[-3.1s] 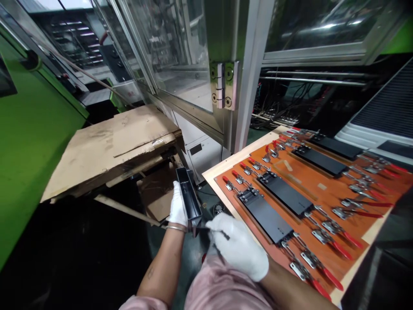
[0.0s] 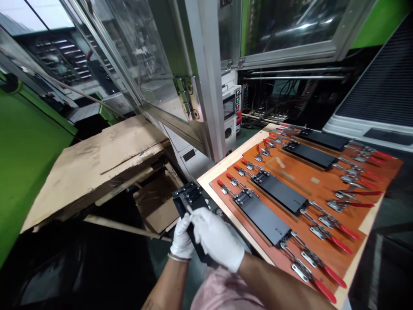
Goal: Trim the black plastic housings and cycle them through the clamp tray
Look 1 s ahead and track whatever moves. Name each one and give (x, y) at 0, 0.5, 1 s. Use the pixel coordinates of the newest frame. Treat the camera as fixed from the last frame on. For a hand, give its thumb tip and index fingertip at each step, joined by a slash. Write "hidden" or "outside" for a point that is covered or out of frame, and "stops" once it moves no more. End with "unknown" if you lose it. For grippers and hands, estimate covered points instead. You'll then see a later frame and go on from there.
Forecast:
thin metal trimming tool: (190, 210) (205, 202) (202, 200)
left hand: (190, 216)/(190, 213) (181, 218)/(187, 213) (182, 221)/(189, 216)
right hand: (197, 213)/(193, 221) (207, 210)/(201, 215) (206, 209)/(204, 216)

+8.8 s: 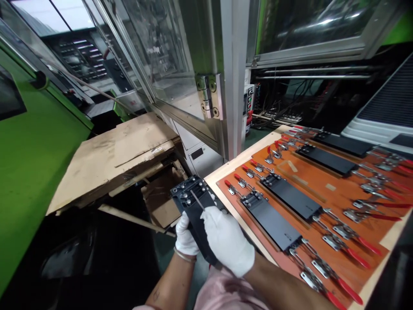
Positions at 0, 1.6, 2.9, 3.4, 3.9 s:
thin metal trimming tool: (199, 202) (208, 187) (196, 204) (206, 197) (199, 199)
right hand: (211, 209)/(206, 214) (199, 199)/(206, 192) (207, 212)/(202, 220) (216, 203)/(209, 210) (211, 207)/(203, 213)

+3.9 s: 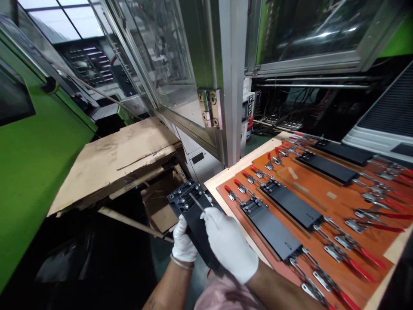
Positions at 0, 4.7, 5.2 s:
black plastic housing: (197, 224) (183, 206) (182, 205)
thin metal trimming tool: (198, 204) (219, 225) (219, 223)
left hand: (184, 217)/(192, 211) (154, 197)/(172, 175) (154, 196)/(172, 176)
right hand: (210, 213)/(202, 219) (233, 234)/(222, 224) (230, 232)/(220, 223)

